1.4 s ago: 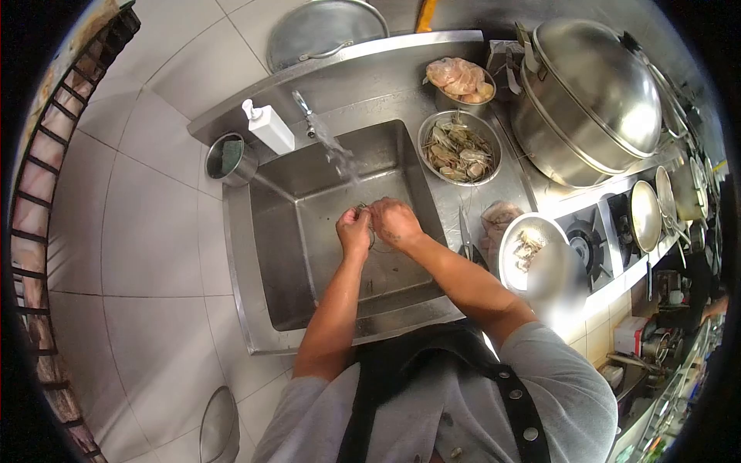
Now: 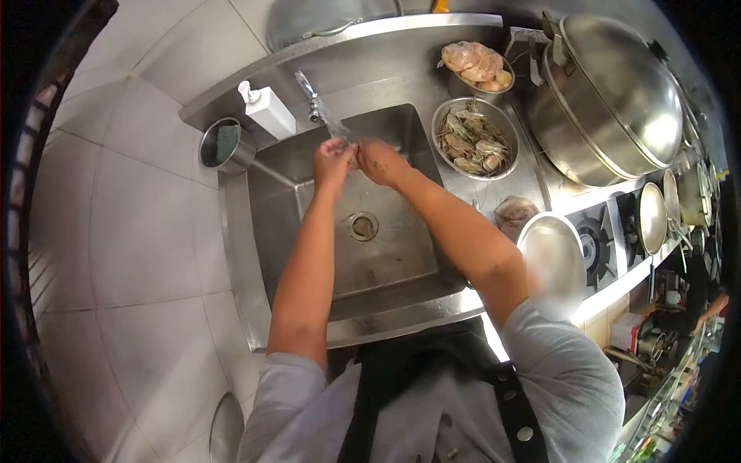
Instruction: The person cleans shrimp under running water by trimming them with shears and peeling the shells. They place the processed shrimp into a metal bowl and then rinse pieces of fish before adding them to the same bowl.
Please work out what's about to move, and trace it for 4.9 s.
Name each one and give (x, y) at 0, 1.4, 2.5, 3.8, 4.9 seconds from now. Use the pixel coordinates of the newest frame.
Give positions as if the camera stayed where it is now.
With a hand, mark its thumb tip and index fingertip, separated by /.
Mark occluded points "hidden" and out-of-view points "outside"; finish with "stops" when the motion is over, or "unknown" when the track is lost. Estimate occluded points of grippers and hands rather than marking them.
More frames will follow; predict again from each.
black-handled kitchen shears: (476, 208) (476, 208) (476, 208) (476, 208) (540, 264)
raw shrimp: (352, 153) (355, 151) (336, 140) hidden hidden
left hand: (353, 141)/(351, 145) (357, 152)/(354, 149) (346, 137)/(344, 134) (498, 187)/(492, 177) (459, 88)/(447, 84)
right hand: (358, 151)/(362, 150) (364, 148)/(366, 147) (392, 196)/(398, 195) (461, 300)/(460, 282) (486, 278)/(488, 271)

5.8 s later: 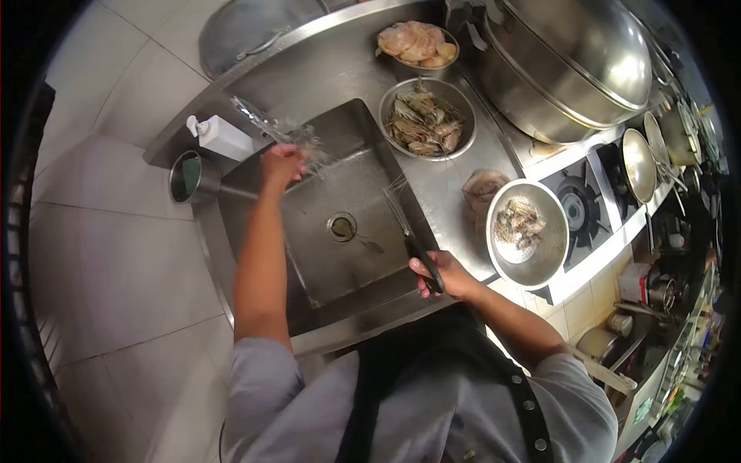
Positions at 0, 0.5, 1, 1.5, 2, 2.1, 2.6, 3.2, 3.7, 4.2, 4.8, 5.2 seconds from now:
black-handled kitchen shears: (412, 243) (367, 230) (367, 237) (370, 237) (360, 238) (359, 236) (360, 251) (362, 249) (366, 253) (365, 239) (367, 237) (440, 252)
raw shrimp: (303, 155) (320, 210) (309, 214) (319, 215) (335, 199) (333, 198) (311, 200) (312, 199) (307, 198) (313, 200) (318, 200) (300, 156)
left hand: (301, 150)/(295, 146) (330, 213)/(322, 204) (317, 214)/(309, 206) (326, 217)/(318, 208) (336, 195)/(330, 197) (336, 193)/(329, 196) (317, 192)/(307, 196) (316, 195)/(308, 199) (314, 195)/(304, 199) (317, 197)/(308, 200) (318, 195)/(312, 198) (305, 152)/(297, 149)
right hand: (412, 258)/(418, 269) (368, 234)/(381, 261) (370, 246)/(382, 266) (373, 248)/(386, 263) (368, 242)/(359, 275) (364, 242)/(361, 270) (368, 258)/(364, 286) (370, 255)/(368, 282) (373, 258)/(370, 285) (366, 249)/(372, 271) (365, 245)/(373, 266) (430, 261)/(433, 269)

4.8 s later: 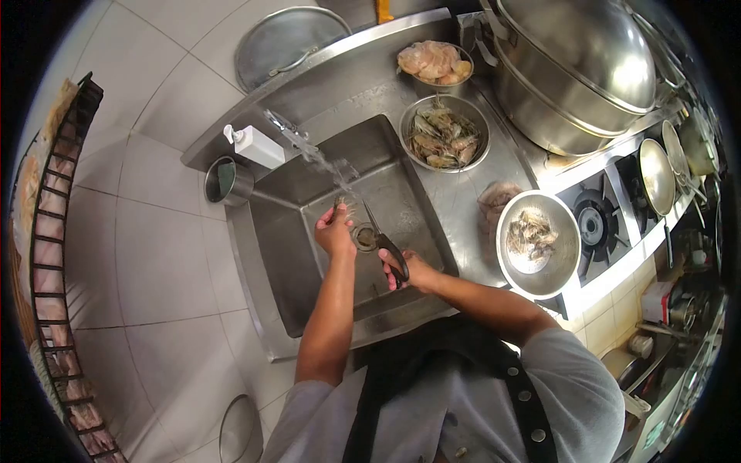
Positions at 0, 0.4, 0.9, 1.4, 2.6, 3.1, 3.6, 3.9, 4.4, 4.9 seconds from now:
black-handled kitchen shears: (383, 241) (453, 260) (467, 212) stops
raw shrimp: (340, 206) (326, 166) (320, 165) (322, 171) (352, 224) (360, 231) stops
left hand: (340, 201)/(335, 204) (331, 162)/(323, 159) (332, 164)/(325, 160) (326, 167)/(329, 163) (347, 212)/(352, 218) (357, 215)/(359, 222) (369, 231)/(367, 227) (374, 236)/(371, 231) (367, 231)/(366, 229) (369, 230)/(365, 227)
right hand: (380, 247)/(387, 268) (442, 267)/(446, 275) (434, 251)/(448, 226) (325, 171)/(328, 168) (350, 212)/(357, 214) (363, 221)/(372, 223) (372, 230)/(380, 230) (375, 231)/(383, 235) (371, 229)/(377, 233) (370, 227)/(377, 226)

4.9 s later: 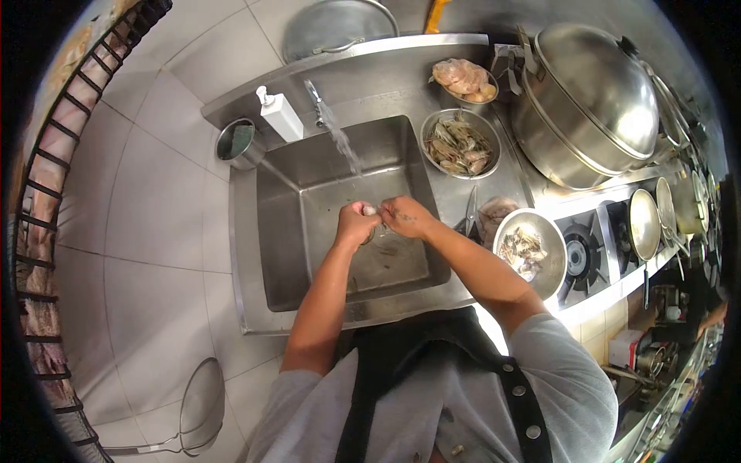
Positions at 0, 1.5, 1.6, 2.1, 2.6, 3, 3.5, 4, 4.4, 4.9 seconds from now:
black-handled kitchen shears: (471, 214) (471, 214) (471, 214) (471, 214) (471, 214) (471, 214) (471, 214) (471, 214) (470, 223) (463, 230)
raw shrimp: (370, 213) (332, 163) (331, 159) (348, 156) (349, 162) (367, 185) hidden hidden hidden hidden
raw shrimp: hidden hidden hidden hidden hidden hidden hidden hidden (412, 116) (352, 141)
left hand: (379, 213)/(376, 210) (340, 160)/(337, 153) (337, 154)/(334, 149) (353, 159)/(353, 156) (357, 161)/(353, 165) (377, 191)/(372, 188) (511, 214)/(511, 211) (447, 146)/(451, 138) (422, 119)/(414, 117) (353, 135)/(352, 135)
right hand: (382, 209)/(388, 211) (365, 137)/(363, 151) (374, 131)/(372, 142) (377, 182)/(384, 181) (386, 220)/(391, 220) (419, 270)/(424, 266) (523, 285)/(524, 279) (450, 271)/(456, 266) (463, 251)/(468, 242) (457, 252)/(472, 242)

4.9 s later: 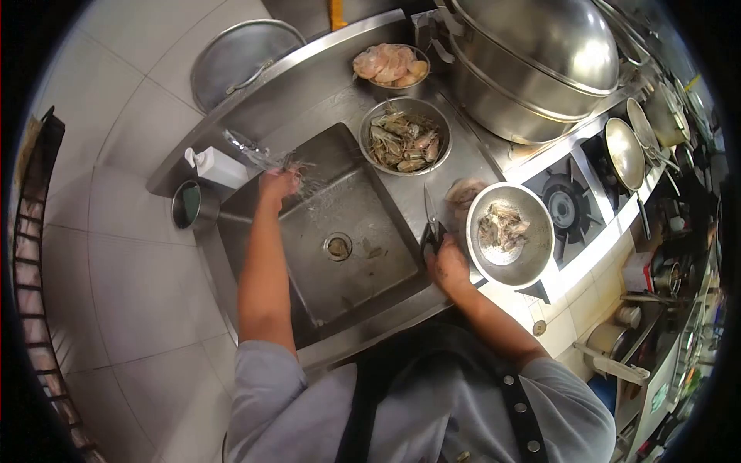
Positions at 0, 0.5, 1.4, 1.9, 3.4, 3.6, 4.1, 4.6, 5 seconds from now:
black-handled kitchen shears: (432, 227) (397, 270) (357, 260) (356, 265) (342, 259) (343, 263) (340, 258) (348, 261) (349, 260)
raw shrimp: (292, 171) (293, 196) (308, 235) (312, 242) (314, 225) (298, 226) (312, 224) (308, 227) (311, 231)
left hand: (291, 165)/(290, 165) (293, 199)/(285, 191) (311, 240)/(306, 230) (315, 245)/(311, 236) (315, 226)/(306, 225) (305, 224)/(297, 227) (316, 224)/(306, 226) (307, 227)/(303, 229) (315, 231)/(307, 231)
right hand: (432, 252)/(445, 236) (396, 274)/(404, 285) (360, 264)/(371, 284) (355, 273)/(371, 288) (339, 262)/(345, 285) (346, 271)/(353, 291) (337, 260)/(344, 287) (350, 266)/(359, 285) (347, 265)/(358, 285)

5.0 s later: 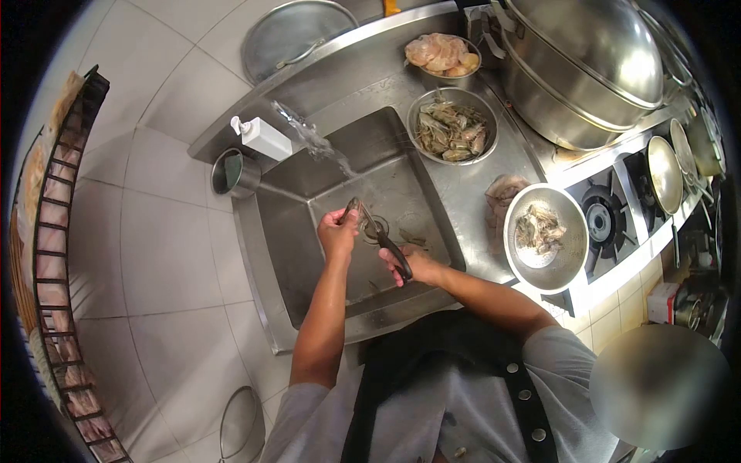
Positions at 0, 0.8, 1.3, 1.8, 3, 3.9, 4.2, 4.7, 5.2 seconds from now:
black-handled kitchen shears: (384, 241) (393, 237) (390, 248) (385, 245) (391, 249) (443, 230) (462, 222) (443, 201) (443, 201)
raw shrimp: (351, 208) (341, 207) (355, 209) (347, 208) (350, 211) (327, 160) (327, 142) (346, 170) (332, 184)
left hand: (354, 208)/(347, 207) (343, 207)/(336, 205) (352, 216)/(348, 201) (347, 213)/(343, 200) (349, 217)/(346, 204) (334, 159)/(326, 155) (339, 145)/(333, 139) (350, 161)/(344, 160) (332, 179)/(335, 179)
right hand: (383, 245)/(390, 267) (401, 241)/(398, 269) (404, 231)/(393, 279) (389, 248)/(399, 273) (398, 250)/(400, 282) (441, 250)/(457, 249) (462, 240)/(476, 244) (401, 215)/(403, 197) (340, 185)/(342, 186)

